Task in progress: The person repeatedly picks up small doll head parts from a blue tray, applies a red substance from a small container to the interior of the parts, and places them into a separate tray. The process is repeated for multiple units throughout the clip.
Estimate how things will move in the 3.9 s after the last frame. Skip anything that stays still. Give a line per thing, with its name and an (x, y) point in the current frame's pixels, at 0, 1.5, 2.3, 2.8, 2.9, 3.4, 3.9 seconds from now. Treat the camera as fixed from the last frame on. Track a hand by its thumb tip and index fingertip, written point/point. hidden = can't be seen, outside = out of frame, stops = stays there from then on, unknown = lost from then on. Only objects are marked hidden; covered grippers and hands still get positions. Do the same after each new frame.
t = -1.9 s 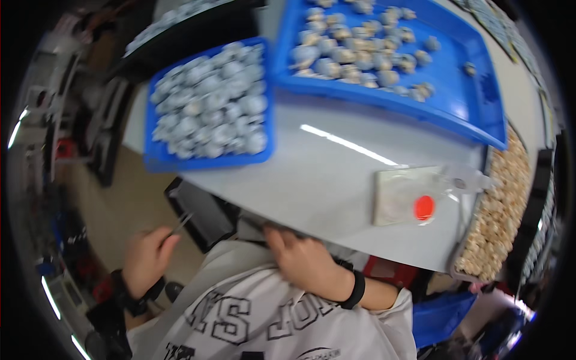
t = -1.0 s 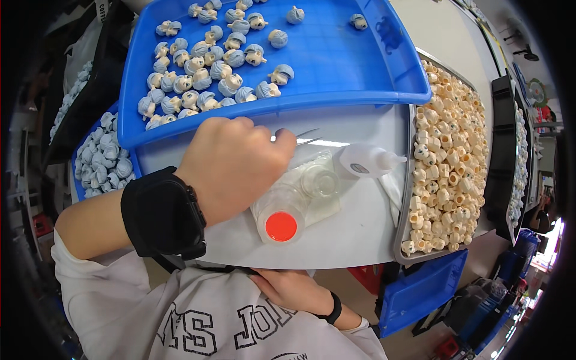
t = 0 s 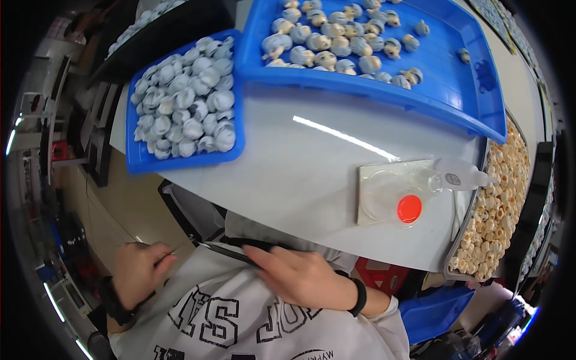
metal tweezers: (178, 250) (284, 136) (169, 222) (175, 228) (177, 226) (181, 225) (205, 232)
flat black hand tool: (236, 256) (272, 238) (258, 251) (227, 238) (233, 228) (227, 234) (421, 281)
left hand: (170, 260)/(165, 255) (258, 156)/(248, 152) (161, 238)/(151, 236) (173, 239)/(164, 236) (175, 238)/(167, 235) (175, 236)/(171, 238) (188, 245)/(189, 234)
right hand: (269, 272)/(253, 247) (289, 256)/(287, 238) (280, 266)/(269, 247) (252, 251)/(234, 232) (256, 244)/(239, 223) (252, 250)/(236, 229) (414, 297)/(425, 278)

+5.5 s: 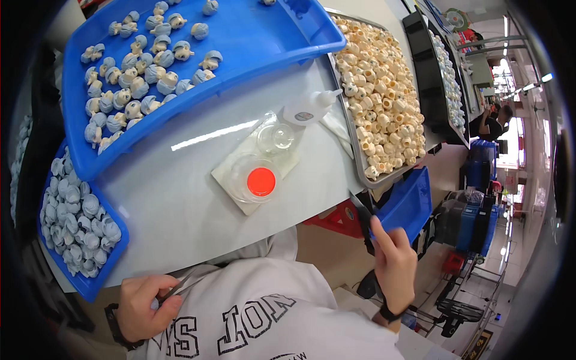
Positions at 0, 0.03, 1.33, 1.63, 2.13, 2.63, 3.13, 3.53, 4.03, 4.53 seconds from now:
metal tweezers: (176, 288) (177, 288) (69, 255) (79, 182) (85, 230) (168, 193) (191, 188) stops
flat black hand tool: (364, 218) (369, 228) (319, 161) stops
light blue doll hair piece: hidden hidden hidden hidden hidden hidden hidden (183, 232) (187, 251) (209, 247)
small bunch of light blue hair pieces: hidden hidden hidden hidden hidden hidden hidden (182, 264) (166, 254) (183, 257)
left hand: (180, 299)/(172, 286) (180, 299)/(173, 286) (68, 267)/(88, 258) (82, 206)/(79, 188) (99, 257)/(92, 239) (178, 216)/(168, 204) (121, 282)/(152, 294) (179, 237)/(204, 236) (196, 268)/(218, 243) (218, 264)/(232, 232)
right hand: (382, 248)/(376, 225) (386, 256)/(382, 233) (339, 178)/(341, 157) outside outside outside (386, 251)/(384, 250) (369, 150)/(370, 132) (367, 152)/(372, 137) (368, 148)/(372, 140)

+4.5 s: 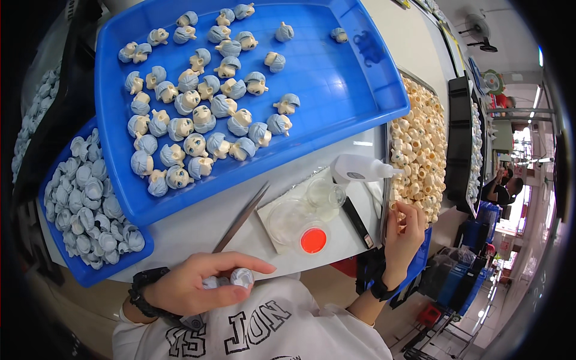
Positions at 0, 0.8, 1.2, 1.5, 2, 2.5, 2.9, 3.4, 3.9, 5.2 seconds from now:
clear container with red top: (312, 239) (312, 239) (312, 239) (312, 239) (312, 239) (312, 239) (312, 239) (312, 239) (312, 239) (301, 242)
cream doll face piece: (394, 206) (393, 209) (396, 212) (293, 317) (255, 311) (264, 309) (268, 310) (351, 212) (365, 210) (363, 216)
light blue doll hair piece: (241, 279) (257, 292) (253, 294) (254, 302) (244, 303) (244, 302) (245, 306) (259, 302) (262, 297) (257, 303)
small bunch of light blue hair pieces: (212, 283) (229, 292) (227, 293) (233, 303) (229, 303) (225, 303) (226, 305) (232, 305) (236, 298) (229, 296)
left hand: (250, 299)/(265, 268) (262, 309)/(277, 289) (258, 313)/(270, 298) (263, 324)/(272, 307) (244, 306)/(259, 306) (258, 315)/(258, 308) (260, 320)/(265, 313) (263, 318)/(288, 296) (265, 315)/(278, 276) (261, 324)/(268, 252)
right hand: (395, 211)/(401, 206) (392, 217)/(401, 212) (397, 218)/(405, 216) (296, 320)/(304, 317) (259, 312)/(262, 313) (260, 309)/(266, 301) (271, 312)/(270, 310) (353, 226)/(358, 203) (367, 219)/(372, 201) (363, 226)/(371, 204)

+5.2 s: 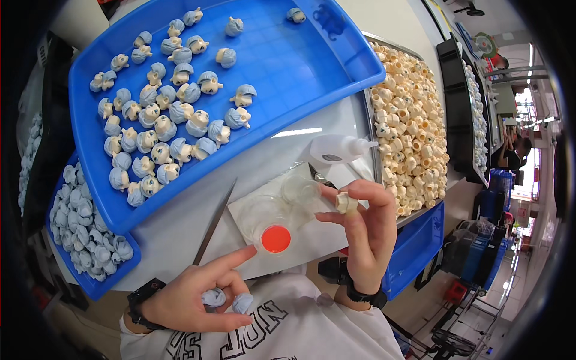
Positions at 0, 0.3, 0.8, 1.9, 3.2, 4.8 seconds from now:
plastic-wrapped pale pad: (273, 207) (271, 208) (265, 197) stops
clear container with red top: (275, 238) (270, 232) (261, 208) (277, 206) stops
cream doll face piece: (346, 202) (349, 213) (344, 226) (309, 207) (326, 212) (308, 206)
light blue doll hair piece: (242, 303) (243, 302) (243, 289) (207, 284) (209, 280) hidden
small bunch of light blue hair pieces: (213, 297) (214, 298) (213, 288) (186, 280) (186, 277) hidden
left hand: (248, 324)/(252, 250) (249, 323)/(243, 240) (252, 310)/(230, 212) (225, 314)/(223, 275) (226, 310)/(225, 272) unknown
right hand: (349, 213)/(352, 188) (350, 224)/(355, 198) (348, 234)/(352, 212) (322, 219)/(316, 198) (333, 222)/(336, 204) (323, 218)/(314, 195)

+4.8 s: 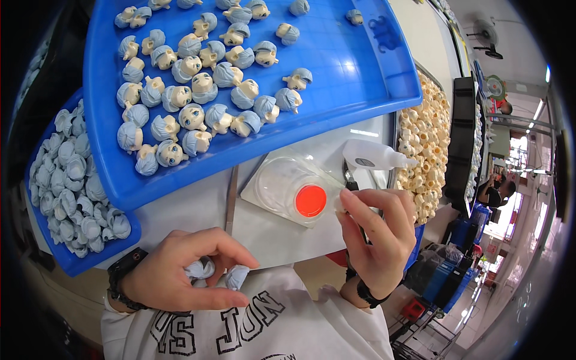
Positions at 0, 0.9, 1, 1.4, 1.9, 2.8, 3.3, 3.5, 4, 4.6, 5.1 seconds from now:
cream doll face piece: (341, 204) (346, 206) (353, 209) (364, 242) (283, 286) (247, 310) (149, 195) (157, 140) stops
cream doll face piece: hidden hidden hidden hidden hidden hidden hidden hidden (408, 199) (250, 292) (246, 313)
light blue doll hair piece: hidden (232, 270) (230, 269) (238, 266) (255, 278) (239, 303) (152, 216) (150, 132) stops
small bunch of light blue hair pieces: hidden (192, 266) (191, 265) (193, 264) (195, 268) (203, 290) (160, 275) (173, 266) (198, 260) (213, 277) (209, 290)
right hand: (346, 218)/(350, 195) (348, 218)/(358, 200) (351, 220)/(365, 202) (357, 257)/(374, 233) (270, 300)/(291, 275) (229, 323)/(236, 285) (393, 226)/(407, 206) (400, 205)/(406, 186) (401, 199)/(409, 191) (252, 293)/(260, 289) (243, 321)/(242, 298)

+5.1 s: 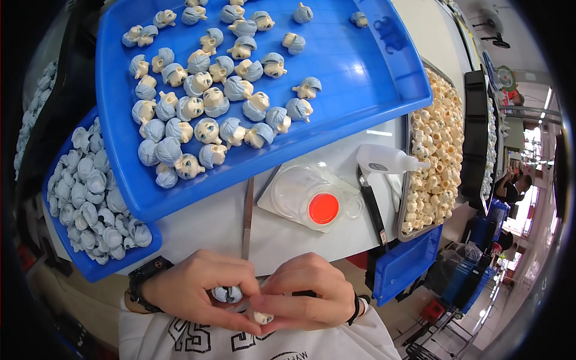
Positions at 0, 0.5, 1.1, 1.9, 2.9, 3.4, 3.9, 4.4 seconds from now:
cream doll face piece: (262, 315) (392, 235) (357, 210) (355, 211) (350, 210) (361, 214) stops
small bunch of light blue hair pieces: (227, 293) (232, 264) (222, 249) (215, 253) (224, 257) (235, 258) (235, 261) (237, 262)
left hand: (256, 330)/(255, 307) (240, 278)/(263, 256) (233, 267)/(241, 234) (223, 263)/(239, 232) (229, 266)/(242, 234) (229, 266)/(249, 234) (239, 280)/(246, 242) (243, 284)/(249, 244)
right hand: (260, 322)/(258, 301) (375, 249)/(396, 231) (358, 223)/(368, 204) (359, 224)/(372, 217) (351, 226)/(363, 213) (359, 226)/(373, 209) stops

